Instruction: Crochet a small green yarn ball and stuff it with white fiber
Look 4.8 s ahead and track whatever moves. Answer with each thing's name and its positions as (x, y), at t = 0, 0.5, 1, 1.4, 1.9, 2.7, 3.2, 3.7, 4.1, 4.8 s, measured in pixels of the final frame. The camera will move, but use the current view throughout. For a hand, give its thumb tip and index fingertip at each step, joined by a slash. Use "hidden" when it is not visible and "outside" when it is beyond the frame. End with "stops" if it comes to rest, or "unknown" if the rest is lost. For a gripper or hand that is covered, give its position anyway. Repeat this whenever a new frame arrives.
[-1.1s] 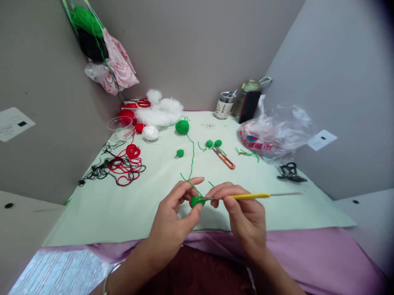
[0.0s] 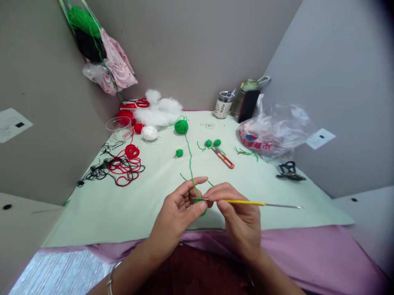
yellow-handled crochet hook: (246, 202) (244, 195) (242, 184) (226, 248) (244, 204) (242, 183) (251, 196) (232, 254) (255, 221) (241, 190)
right hand: (217, 198)/(207, 201) (223, 194)/(214, 198) (227, 187)/(218, 194) (210, 212)/(197, 208) (214, 197)/(204, 197) (227, 185)/(218, 192) (224, 197)/(213, 201) (204, 213)/(194, 211) (221, 208)/(210, 205) (223, 192)/(214, 198)

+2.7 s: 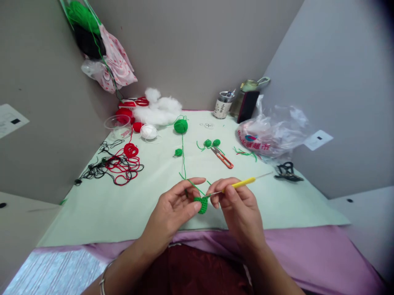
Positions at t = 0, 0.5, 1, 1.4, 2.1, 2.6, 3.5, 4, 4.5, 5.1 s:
yellow-handled crochet hook: (242, 184) (250, 197) (231, 254) (255, 221) (241, 190) (241, 195) (242, 234) (226, 239) (241, 195) (247, 200)
left hand: (203, 202)/(204, 182) (203, 202)/(205, 182) (202, 202)/(202, 182) (202, 200)/(204, 181) (209, 208)/(209, 185) (208, 207)/(199, 173) (202, 200)/(203, 179) (203, 198)/(205, 180) (206, 205)/(205, 181) (201, 203)/(206, 183)
right hand: (227, 185)/(217, 192) (223, 197)/(213, 201) (204, 213)/(194, 210) (220, 208)/(209, 204) (223, 192)/(214, 197) (218, 195)/(208, 198) (213, 208)/(203, 204) (207, 207)/(199, 201) (218, 193)/(209, 196) (220, 200)/(210, 204)

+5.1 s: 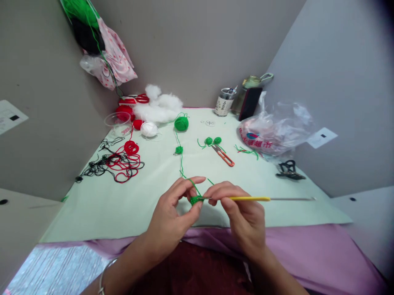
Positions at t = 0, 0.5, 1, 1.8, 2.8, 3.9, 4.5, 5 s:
yellow-handled crochet hook: (249, 198) (221, 245) (245, 192) (244, 189) (252, 225) (246, 218) (248, 188) (243, 196)
green crochet piece in progress: (197, 201) (198, 197) (201, 204) (205, 203) (197, 201) (198, 203) (198, 205) (204, 204)
left hand: (202, 200)/(206, 181) (203, 197)/(204, 177) (207, 202)/(207, 180) (208, 204)/(208, 182) (201, 201)/(205, 182) (204, 194)/(208, 181) (204, 198)/(206, 181) (210, 204)/(209, 181)
right hand: (221, 197)/(211, 202) (206, 208)/(193, 205) (225, 192)/(216, 197) (224, 189)/(215, 193) (218, 209)/(207, 208) (217, 201)/(208, 198) (229, 188)/(219, 193) (219, 194)/(210, 197)

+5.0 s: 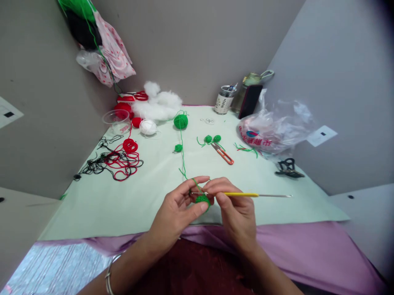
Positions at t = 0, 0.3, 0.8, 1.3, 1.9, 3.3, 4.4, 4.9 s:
yellow-handled crochet hook: (242, 194) (241, 185) (246, 189) (255, 206) (252, 193) (255, 218) (249, 193) (247, 182)
green crochet piece in progress: (203, 202) (208, 208) (199, 205) (197, 202) (199, 205) (195, 200) (201, 202) (204, 206)
left hand: (209, 202)/(208, 179) (209, 207)/(210, 182) (204, 206)/(208, 182) (200, 203)/(206, 183) (203, 205)/(206, 184) (204, 196)/(203, 178) (205, 196)/(206, 176) (209, 206)/(209, 180)
right hand: (218, 192)/(209, 195) (225, 186)/(218, 192) (225, 192)/(216, 200) (224, 203)/(213, 206) (231, 194)/(220, 199) (222, 204)/(212, 200) (226, 189)/(217, 192) (230, 184)/(220, 191)

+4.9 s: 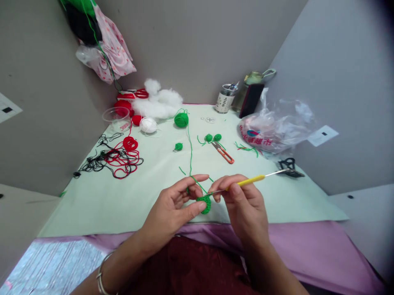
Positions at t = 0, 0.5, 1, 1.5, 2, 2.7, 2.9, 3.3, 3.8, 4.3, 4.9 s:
yellow-handled crochet hook: (248, 181) (256, 198) (231, 254) (249, 224) (246, 201) (223, 241) (247, 227) (242, 193) (248, 183) (243, 190) (238, 183)
green crochet piece in progress: (204, 204) (199, 201) (196, 195) (197, 196) (194, 195) (201, 197) (201, 200) (206, 203) (197, 201) stops
left hand: (210, 204)/(209, 178) (203, 201)/(209, 181) (201, 195)/(200, 170) (202, 196)/(203, 179) (200, 196)/(201, 190) (207, 198)/(204, 174) (205, 195)/(203, 173) (209, 201)/(208, 177) (206, 202)/(212, 178) (202, 192)/(210, 181) (206, 205)/(208, 180)
right hand: (231, 183)/(221, 190) (227, 197)/(215, 200) (206, 210)/(194, 209) (216, 206)/(204, 206) (215, 198)/(206, 201) (208, 207)/(197, 201) (215, 204)/(205, 200) (223, 191)/(215, 195) (231, 183)/(223, 190) (223, 190)/(215, 192) (225, 184)/(217, 190)

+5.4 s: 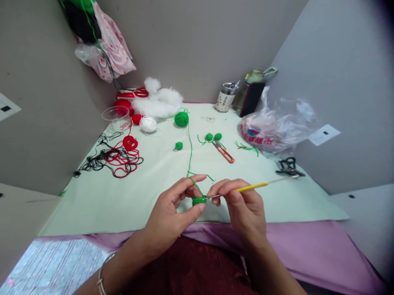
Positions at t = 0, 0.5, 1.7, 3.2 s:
yellow-handled crochet hook: (250, 188) (234, 247) (254, 199) (241, 186)
green crochet piece in progress: (199, 202) (194, 194) (196, 196) (204, 200)
left hand: (205, 205)/(206, 178) (199, 194)/(204, 179) (203, 193)/(203, 176) (210, 197)/(202, 167)
right hand: (230, 190)/(220, 195) (206, 209)/(196, 208) (229, 194)/(219, 194) (220, 186)/(211, 189)

